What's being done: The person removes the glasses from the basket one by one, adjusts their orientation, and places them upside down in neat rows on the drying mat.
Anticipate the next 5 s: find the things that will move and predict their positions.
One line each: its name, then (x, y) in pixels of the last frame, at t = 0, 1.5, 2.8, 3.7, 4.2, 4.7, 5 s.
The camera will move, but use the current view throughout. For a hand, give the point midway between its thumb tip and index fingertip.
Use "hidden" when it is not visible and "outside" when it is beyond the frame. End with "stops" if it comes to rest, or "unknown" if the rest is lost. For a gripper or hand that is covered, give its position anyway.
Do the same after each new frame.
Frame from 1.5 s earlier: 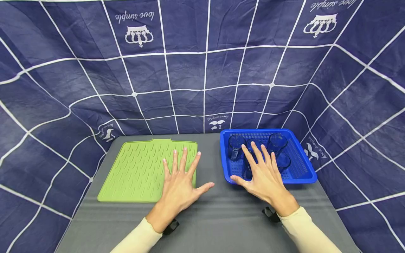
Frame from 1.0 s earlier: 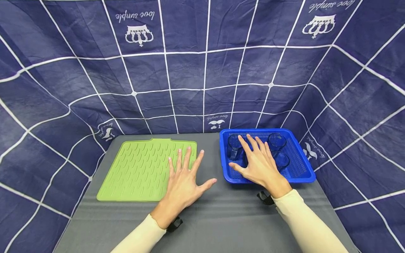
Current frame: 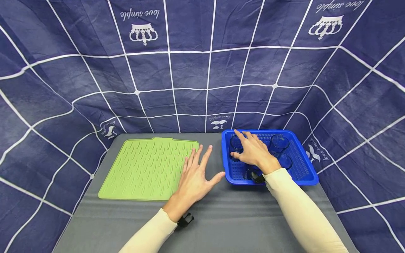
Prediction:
left hand: (216, 160) (218, 158) (217, 156) (221, 153) (222, 153) stops

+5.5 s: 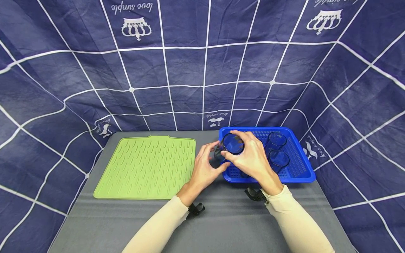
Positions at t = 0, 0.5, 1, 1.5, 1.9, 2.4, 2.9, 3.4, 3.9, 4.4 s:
dark blue translucent drinking glass: (226, 149) (225, 149) (224, 149) (220, 151) (216, 152) (213, 156) (208, 158) stops
left hand: (222, 153) (219, 153) (216, 154) (212, 154) (208, 154) (205, 155) (201, 158) stops
right hand: (225, 143) (225, 142) (228, 142) (229, 145) (227, 147) (225, 151) (221, 154) (219, 155) stops

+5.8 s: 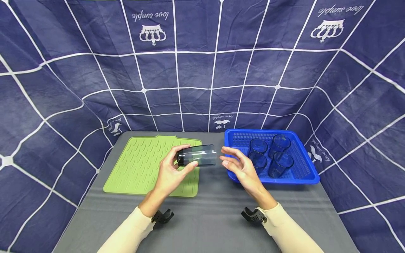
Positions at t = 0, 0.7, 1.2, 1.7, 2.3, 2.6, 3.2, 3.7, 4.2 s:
dark blue translucent drinking glass: (197, 155) (188, 155) (178, 150) (169, 148) (164, 147) (163, 148) (159, 146) (153, 143) (146, 140)
left hand: (190, 156) (182, 155) (171, 149) (163, 147) (154, 146) (152, 146) (148, 145) (142, 140) (135, 136)
right hand: (222, 156) (221, 156) (225, 153) (228, 153) (227, 154) (227, 155) (229, 155) stops

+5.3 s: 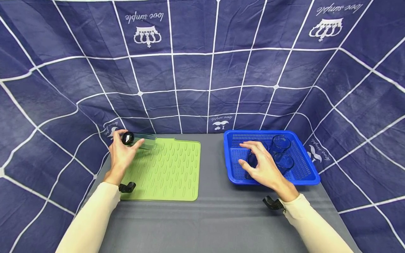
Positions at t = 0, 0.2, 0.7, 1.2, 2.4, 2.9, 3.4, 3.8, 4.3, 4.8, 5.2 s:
right hand: (239, 155) (241, 154) (246, 150) (249, 147) stops

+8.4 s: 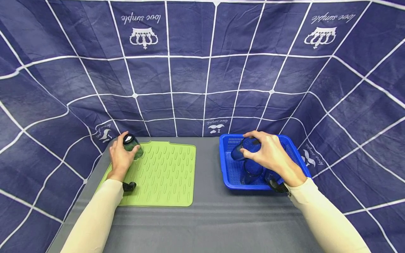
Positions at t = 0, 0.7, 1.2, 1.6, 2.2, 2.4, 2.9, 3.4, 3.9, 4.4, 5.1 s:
dark blue translucent drinking glass: (246, 149) (240, 152) (237, 155) (236, 155) (231, 156) (230, 157) (227, 158) (225, 159) (222, 160) (219, 161) (215, 163)
left hand: (127, 140) (127, 140) (129, 138) (132, 138) (139, 136) (143, 137) (153, 138) (164, 143) (172, 149) (175, 151) (182, 158)
right hand: (241, 144) (235, 148) (233, 151) (232, 151) (229, 153) (228, 153) (229, 154) (229, 155) (228, 156) (227, 158) (226, 161)

